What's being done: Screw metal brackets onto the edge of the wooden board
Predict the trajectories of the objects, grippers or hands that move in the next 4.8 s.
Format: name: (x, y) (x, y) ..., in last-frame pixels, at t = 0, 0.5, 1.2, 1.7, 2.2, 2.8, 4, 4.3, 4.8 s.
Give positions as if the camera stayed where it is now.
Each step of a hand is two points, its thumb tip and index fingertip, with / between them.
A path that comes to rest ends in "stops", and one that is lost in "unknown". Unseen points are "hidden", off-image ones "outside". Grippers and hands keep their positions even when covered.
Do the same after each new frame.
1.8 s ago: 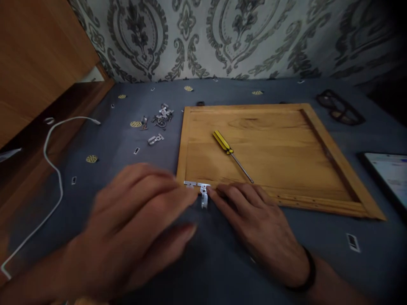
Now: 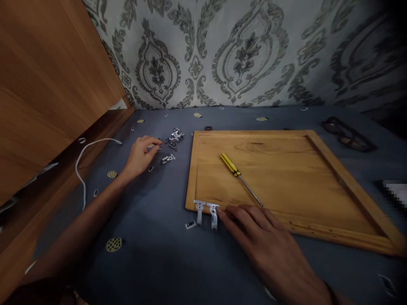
small dark screw: hidden hidden hidden (207, 200) hidden hidden (214, 210) stops
left hand: (158, 145)/(163, 145) (174, 150)/(174, 154) (172, 149)/(174, 154) (206, 196)/(207, 199) (213, 208)/(213, 213) (213, 207)/(215, 213) (216, 198)/(211, 203) (220, 240)/(213, 203) (220, 235)/(211, 209)
right hand: (240, 223)/(218, 212) (237, 223)/(217, 211) (230, 223)/(217, 212) (231, 225)/(219, 211) (234, 224)/(220, 211) (234, 224)/(220, 213) (233, 224)/(220, 213) (230, 225)/(220, 212) (230, 225)/(220, 212)

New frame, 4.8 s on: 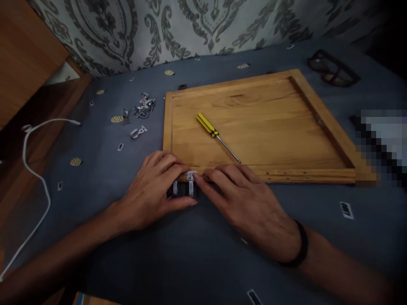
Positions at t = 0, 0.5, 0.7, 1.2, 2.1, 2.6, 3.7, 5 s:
yellow and black screwdriver: (216, 134) (216, 134) (216, 134) (216, 134) (216, 134) (216, 134) (237, 88) (201, 144)
right hand: (206, 188)/(196, 178) (205, 188)/(195, 177) (207, 189)/(196, 178) (204, 189)/(195, 178) (201, 193)/(195, 179) (215, 188)/(198, 180) (221, 99)/(223, 98) (183, 162)/(190, 148)

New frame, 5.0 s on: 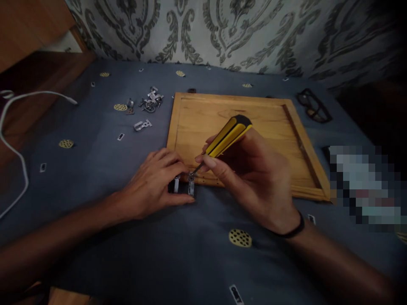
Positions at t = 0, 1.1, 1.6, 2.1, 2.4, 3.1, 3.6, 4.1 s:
yellow and black screwdriver: (218, 147) (241, 149) (222, 155) (212, 153) (220, 155) (228, 156) (250, 155) (249, 151)
right hand: (199, 161)/(208, 149) (202, 166)/(222, 160) (194, 175)/(211, 164) (195, 168)/(202, 165) (194, 167)/(215, 165) (202, 164)/(216, 158) (228, 155)/(236, 153) (226, 148)/(230, 150)

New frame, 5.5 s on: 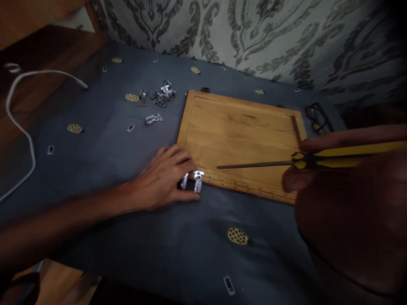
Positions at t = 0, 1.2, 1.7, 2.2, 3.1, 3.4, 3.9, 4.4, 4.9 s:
yellow and black screwdriver: hidden outside hidden hidden (266, 174) (264, 172) (260, 176) (243, 170) (238, 170)

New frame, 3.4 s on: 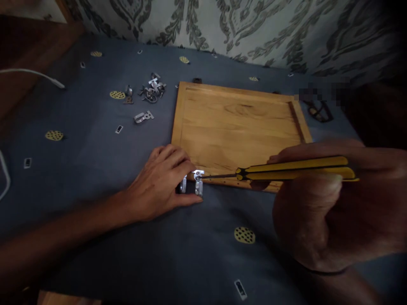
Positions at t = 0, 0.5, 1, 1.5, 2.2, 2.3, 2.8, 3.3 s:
yellow and black screwdriver: (277, 172) (273, 176) (254, 173) (248, 174) (258, 189) (294, 186) (284, 175) hidden
right hand: (304, 172)/(268, 161) (262, 178)/(260, 170) (241, 174)/(249, 159) (242, 169)/(247, 154) (244, 184)/(253, 182) (289, 175)/(287, 177) (287, 165)/(280, 152) unknown

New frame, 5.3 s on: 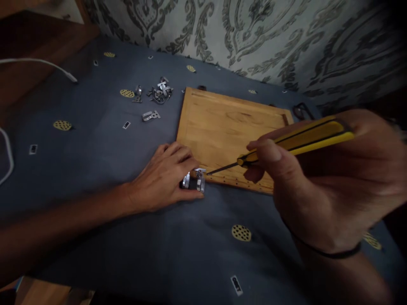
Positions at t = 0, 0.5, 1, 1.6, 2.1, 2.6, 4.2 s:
yellow and black screwdriver: hidden (258, 152) (252, 161) (252, 168) (253, 167) (272, 153) (280, 153)

